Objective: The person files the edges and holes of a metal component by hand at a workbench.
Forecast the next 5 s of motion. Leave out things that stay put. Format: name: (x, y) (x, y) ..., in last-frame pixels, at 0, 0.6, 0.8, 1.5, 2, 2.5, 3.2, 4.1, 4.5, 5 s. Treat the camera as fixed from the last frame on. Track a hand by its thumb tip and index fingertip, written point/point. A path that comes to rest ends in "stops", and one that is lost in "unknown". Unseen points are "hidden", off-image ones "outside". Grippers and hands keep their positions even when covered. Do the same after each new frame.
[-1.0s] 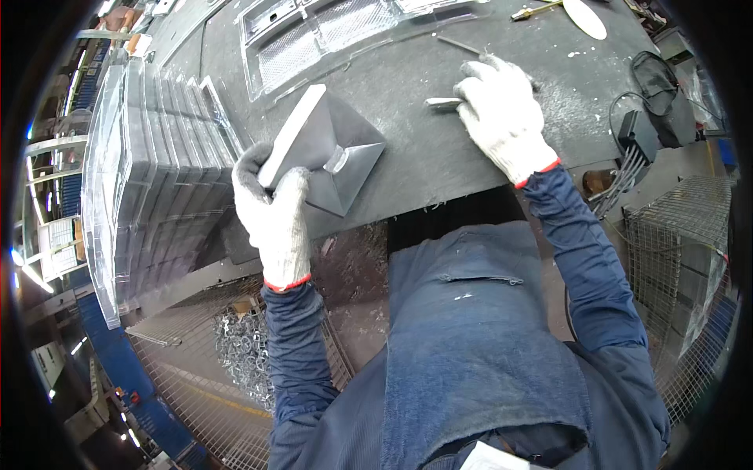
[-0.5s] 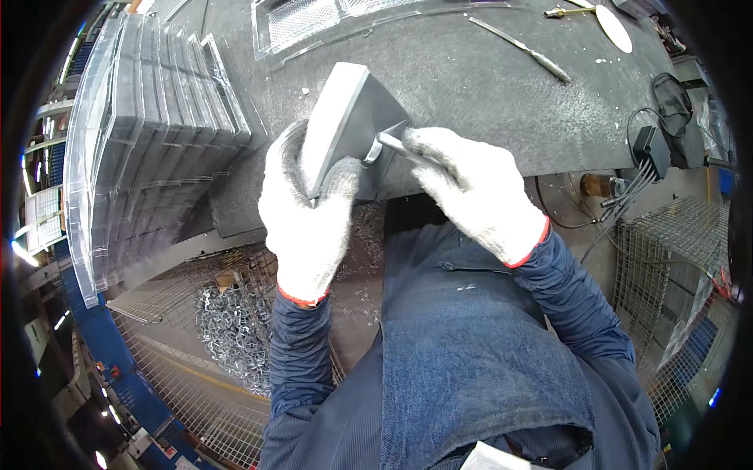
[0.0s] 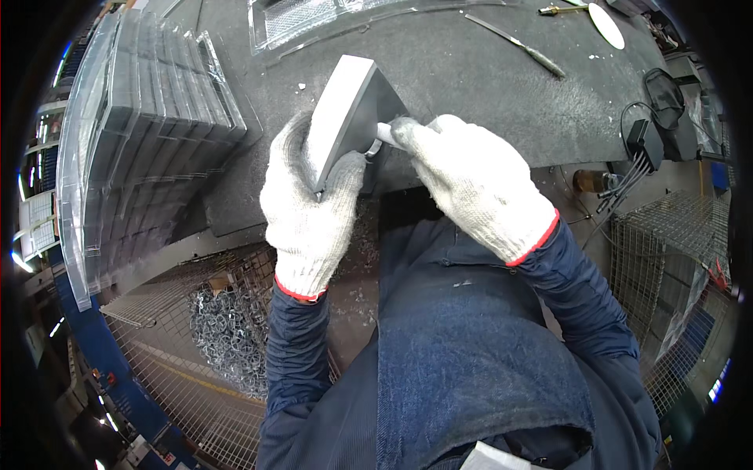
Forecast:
square pyramid-shaped metal component: (356, 117) (355, 118) (352, 118) (358, 120) (344, 118) (348, 117) (355, 119) (361, 115) (336, 92) (320, 110)
flat metal hand file: (389, 134) (383, 138) (377, 151) (381, 136) (382, 130) (375, 131) (380, 148) (388, 132) (367, 115) (367, 123)
left hand: (348, 156)/(306, 115) (347, 152)/(304, 112) (346, 153)/(302, 115) (355, 156)/(310, 114) (338, 150)/(299, 114) (342, 152)/(301, 114) (356, 152)/(307, 117) (370, 129)/(327, 90) (322, 96)/(286, 85) (300, 117)/(260, 108)
right hand: (421, 161)/(400, 129) (404, 162)/(399, 145) (409, 174)/(402, 151) (410, 163)/(403, 144) (406, 130)/(392, 119) (396, 150)/(388, 131) (397, 161)/(393, 149) (396, 139)/(396, 126) (389, 156)/(382, 131) (399, 146)/(386, 117)

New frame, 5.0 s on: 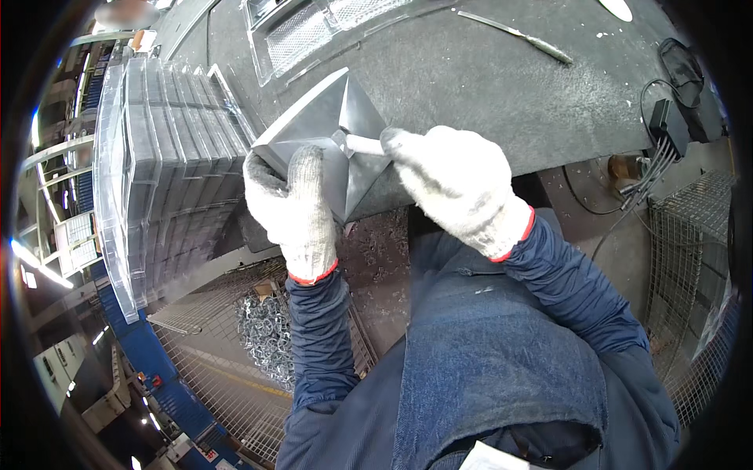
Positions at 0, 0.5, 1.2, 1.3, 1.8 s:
square pyramid-shaped metal component: (327, 135) (328, 130) (325, 159) stops
flat metal hand file: (368, 146) (354, 145) (369, 178) (344, 161) (345, 168)
left hand: (307, 146)/(273, 139) (330, 159)/(286, 143) (295, 177)/(277, 169) (293, 177)/(276, 167) (300, 183)/(283, 175)
right hand: (403, 163)/(385, 139) (379, 182)/(363, 149) (396, 205)/(380, 176) (380, 188)/(363, 162) (387, 189)/(373, 169)

